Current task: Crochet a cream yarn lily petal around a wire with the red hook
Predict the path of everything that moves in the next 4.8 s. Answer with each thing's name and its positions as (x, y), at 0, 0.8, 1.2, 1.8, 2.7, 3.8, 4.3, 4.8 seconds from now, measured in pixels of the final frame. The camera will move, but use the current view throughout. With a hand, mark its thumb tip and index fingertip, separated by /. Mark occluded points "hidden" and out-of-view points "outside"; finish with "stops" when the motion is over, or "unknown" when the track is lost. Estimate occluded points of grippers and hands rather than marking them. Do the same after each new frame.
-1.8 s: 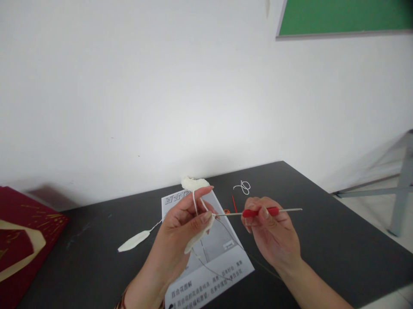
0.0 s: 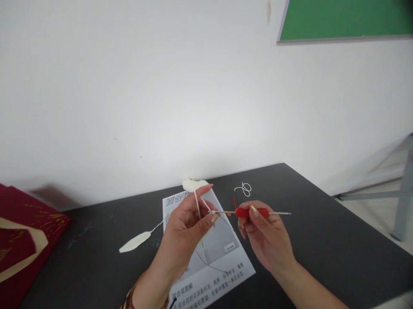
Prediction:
red-handled crochet hook: (251, 213) (241, 211) (240, 211) (237, 210) (252, 206) (270, 225) (269, 242) (255, 256)
cream crochet petal with wire: (204, 230) (208, 235) (210, 237) (215, 237) (215, 240) (209, 238) (207, 234) (205, 222)
left hand: (216, 213)/(210, 187) (220, 214)/(205, 183) (222, 216)/(206, 184) (225, 216)/(198, 183) (226, 223)/(199, 184) (218, 222)/(203, 183) (216, 220)/(207, 184) (214, 209)/(203, 185)
right hand: (250, 208)/(244, 208) (241, 206)/(236, 205) (238, 208)/(234, 205) (235, 204)/(231, 207) (250, 203)/(247, 207) (260, 228)/(252, 226) (250, 237)/(242, 234) (244, 250)/(233, 236)

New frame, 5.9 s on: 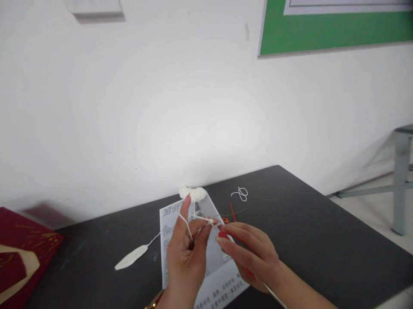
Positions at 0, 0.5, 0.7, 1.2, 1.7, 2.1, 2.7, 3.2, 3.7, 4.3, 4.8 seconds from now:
red-handled crochet hook: (240, 258) (252, 253) (253, 257) (247, 249) (242, 266) (257, 257) (258, 229) (258, 233) (257, 233) (238, 214) (235, 221)
cream crochet petal with wire: (203, 235) (214, 247) (214, 255) (205, 249) (210, 247) (208, 246) (201, 259) (198, 271) (197, 278) (202, 254) (199, 249)
left hand: (210, 222)/(181, 197) (220, 230)/(193, 200) (223, 230)/(198, 199) (217, 227)/(192, 196) (217, 226)/(190, 198) (217, 228)/(194, 196) (214, 243)/(207, 203) (214, 255)/(216, 210) (213, 267)/(220, 219) (212, 236)/(204, 201) (212, 237)/(209, 205)
right hand: (234, 254)/(219, 244) (233, 242)/(220, 226) (233, 245)/(219, 231) (234, 243)/(225, 238) (237, 260)/(222, 248) (240, 249)/(230, 241) (253, 231)/(243, 231) (253, 239)/(244, 239) (256, 239)/(248, 242) (233, 213)/(231, 210) (233, 215)/(231, 218)

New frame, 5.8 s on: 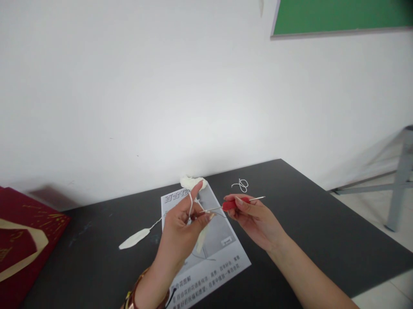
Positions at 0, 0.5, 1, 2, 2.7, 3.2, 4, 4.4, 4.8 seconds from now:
red-handled crochet hook: (235, 204) (240, 223) (236, 230) (248, 214) (258, 226) (245, 215) (233, 206) (230, 208) (230, 209)
cream crochet petal with wire: (202, 235) (203, 229) (202, 233) (184, 246) (183, 250) (186, 251) (198, 242) (203, 245) (207, 245)
left hand: (213, 210)/(200, 182) (211, 203)/(193, 183) (213, 209)/(199, 182) (208, 226)/(203, 185) (201, 248)/(221, 206) (205, 251)/(217, 215) (221, 222)/(220, 198) (222, 227)/(223, 200) (223, 228)/(217, 192)
right hand: (235, 198)/(229, 197) (230, 220)/(219, 211) (230, 229)/(220, 219) (251, 215)/(243, 213) (259, 232)/(247, 232) (249, 208)/(244, 213) (234, 200)/(227, 203) (230, 204)/(227, 207) (229, 204)/(227, 206)

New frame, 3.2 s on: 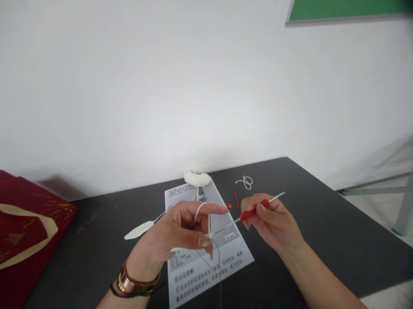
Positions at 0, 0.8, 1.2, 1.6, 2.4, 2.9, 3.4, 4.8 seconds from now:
red-handled crochet hook: (253, 212) (240, 203) (237, 204) (237, 206) (237, 205) (234, 207) (232, 209) (236, 207)
cream crochet petal with wire: (192, 245) (204, 237) (209, 241) (212, 240) (213, 242) (213, 239) (212, 241) (209, 240)
left hand: (212, 247)/(224, 211) (227, 218)/(226, 194) (228, 223)/(229, 197) (229, 224)/(223, 188) (229, 224)/(222, 187) (229, 221)/(218, 187) (230, 224)/(218, 187) (225, 222)/(220, 190)
right hand: (257, 206)/(252, 210) (241, 197)/(233, 199) (236, 201)/(233, 203) (236, 200)/(233, 203) (236, 200)/(232, 204) (233, 200)/(230, 207) (231, 202)/(223, 209) (235, 203)/(231, 208)

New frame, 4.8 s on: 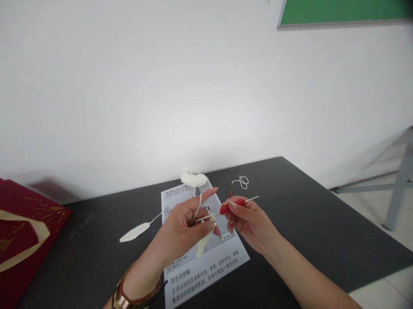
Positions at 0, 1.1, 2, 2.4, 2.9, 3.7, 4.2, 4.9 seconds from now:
red-handled crochet hook: (231, 207) (243, 207) (254, 212) (258, 217) (253, 235) (253, 230) (255, 231) (251, 247)
cream crochet petal with wire: (205, 240) (207, 256) (204, 260) (202, 261) (203, 243) (203, 217) (205, 231) (203, 218)
left hand: (220, 222)/(216, 190) (224, 235)/(221, 196) (218, 243)/(224, 202) (213, 239)/(221, 199) (206, 230)/(215, 198) (214, 207)/(197, 182) (217, 210)/(202, 183) (211, 209)/(206, 183)
right hand: (230, 202)/(226, 208) (238, 202)/(237, 210) (249, 212)/(247, 215) (246, 222)/(243, 224) (234, 237)/(227, 236) (243, 227)/(235, 222) (242, 228)/(234, 224) (239, 242)/(229, 228)

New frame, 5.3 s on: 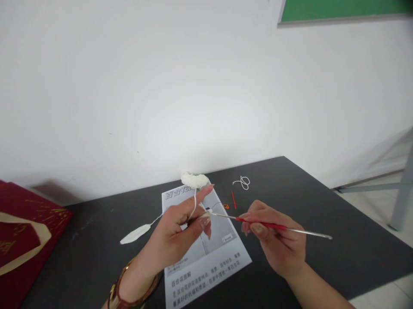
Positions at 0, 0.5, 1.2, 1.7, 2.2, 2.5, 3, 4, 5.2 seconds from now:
red-handled crochet hook: (266, 226) (266, 223) (269, 234) (267, 232) (264, 232) (262, 225) (246, 207) (241, 205) (251, 206)
cream crochet petal with wire: (200, 221) (199, 238) (194, 255) (194, 256) (194, 257) (193, 257) (200, 235) (203, 227) (198, 228)
left hand: (207, 217)/(209, 185) (210, 238)/(222, 203) (206, 261)/(232, 224) (207, 263)/(235, 230) (206, 263)/(235, 232) (206, 262)/(235, 233) (217, 239)/(228, 212) (219, 224)/(221, 203) (211, 223)/(219, 201)
right hand: (252, 225)/(246, 219) (259, 228)/(250, 227) (263, 246)/(253, 241) (265, 245)/(254, 240) (261, 244)/(254, 239) (263, 235)/(254, 233) (243, 201)/(240, 209) (238, 197)/(236, 204) (248, 200)/(244, 206)

